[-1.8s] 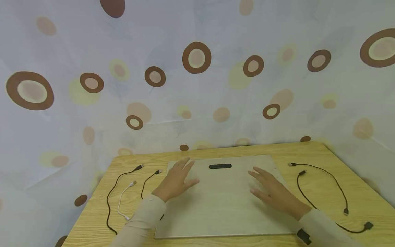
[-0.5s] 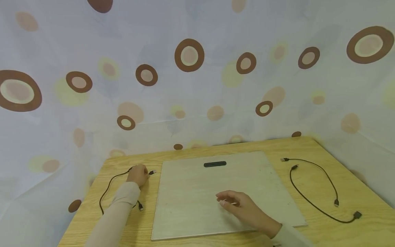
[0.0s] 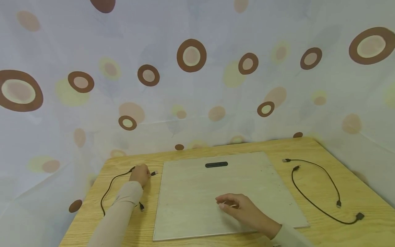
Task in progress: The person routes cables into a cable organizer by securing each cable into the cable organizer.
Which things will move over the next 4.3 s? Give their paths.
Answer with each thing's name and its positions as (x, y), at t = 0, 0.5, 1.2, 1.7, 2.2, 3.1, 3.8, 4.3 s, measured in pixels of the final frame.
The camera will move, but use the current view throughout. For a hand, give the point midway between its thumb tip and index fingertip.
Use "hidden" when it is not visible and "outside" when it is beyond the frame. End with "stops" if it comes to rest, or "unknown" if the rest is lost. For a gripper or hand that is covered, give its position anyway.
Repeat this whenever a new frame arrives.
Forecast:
short black USB cable: (141, 204) (136, 192) (128, 194) (129, 191) (127, 192) (129, 193) (138, 190) (159, 183)
left hand: (157, 174) (150, 170) (140, 174) (142, 173) (140, 175) (141, 176) (146, 169) (161, 159)
right hand: (221, 199) (215, 197) (173, 186) (157, 202) (155, 203) (155, 206) (159, 200) (180, 188)

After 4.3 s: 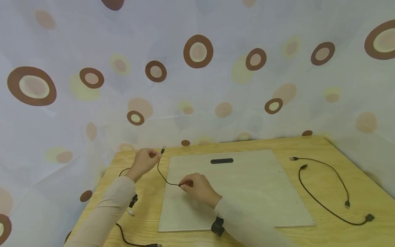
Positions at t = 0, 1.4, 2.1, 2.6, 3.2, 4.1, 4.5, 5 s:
short black USB cable: (162, 175) (224, 174) stops
left hand: (167, 155) (217, 155) (220, 158) (220, 159) stops
right hand: (186, 183) (244, 183) (243, 184) (241, 184) (242, 183) (241, 182) (242, 182) (244, 186)

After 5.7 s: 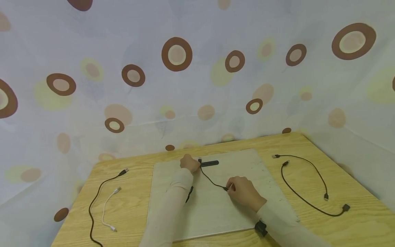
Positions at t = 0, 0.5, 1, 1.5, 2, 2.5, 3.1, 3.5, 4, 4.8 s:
white USB cable: (104, 207) (104, 207) (104, 207) (104, 207) (104, 207) (104, 207) (107, 222) (108, 212) (112, 210) (113, 206)
left hand: (202, 161) (202, 161) (195, 163) (171, 171) (138, 178) (124, 186) (123, 190) (124, 189) (121, 188) (119, 178)
right hand: (232, 187) (230, 185) (221, 186) (202, 197) (189, 204) (186, 207) (187, 206) (185, 207) (179, 208) (161, 214)

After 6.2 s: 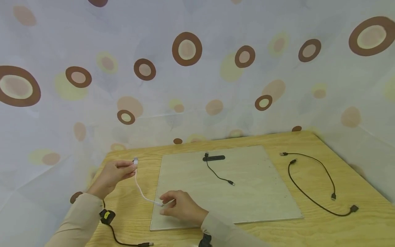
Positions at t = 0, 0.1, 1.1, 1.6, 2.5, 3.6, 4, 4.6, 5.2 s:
white USB cable: (140, 190) (141, 190) (144, 193) (147, 191) (180, 181) (213, 170) stops
left hand: (144, 164) (145, 164) (149, 167) (152, 166) (177, 160) (210, 150) (215, 152) (215, 156) (213, 156)
right hand: (166, 203) (166, 203) (167, 207) (171, 200) (203, 186) (233, 180) (236, 179) (231, 176) (233, 177)

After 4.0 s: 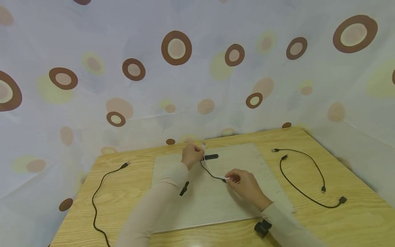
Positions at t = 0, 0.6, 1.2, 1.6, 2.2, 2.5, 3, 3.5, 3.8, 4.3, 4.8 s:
right hand: (230, 177) (225, 175) (227, 175) (228, 176) (227, 176) (227, 175) (227, 175) (229, 177) (231, 178) (238, 174) (239, 175)

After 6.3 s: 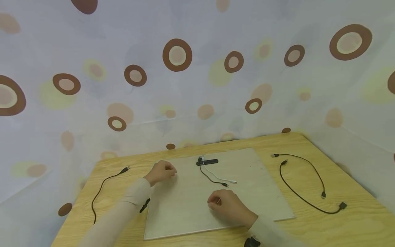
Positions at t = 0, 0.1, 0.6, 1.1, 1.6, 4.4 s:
long black USB cable: (92, 206) (92, 206) (92, 206) (92, 206) (110, 207) (115, 183)
left hand: (181, 170) (173, 167) (138, 160) (125, 166) (126, 170) (125, 179)
right hand: (212, 201) (208, 204) (190, 218) (181, 230) (179, 235) unknown

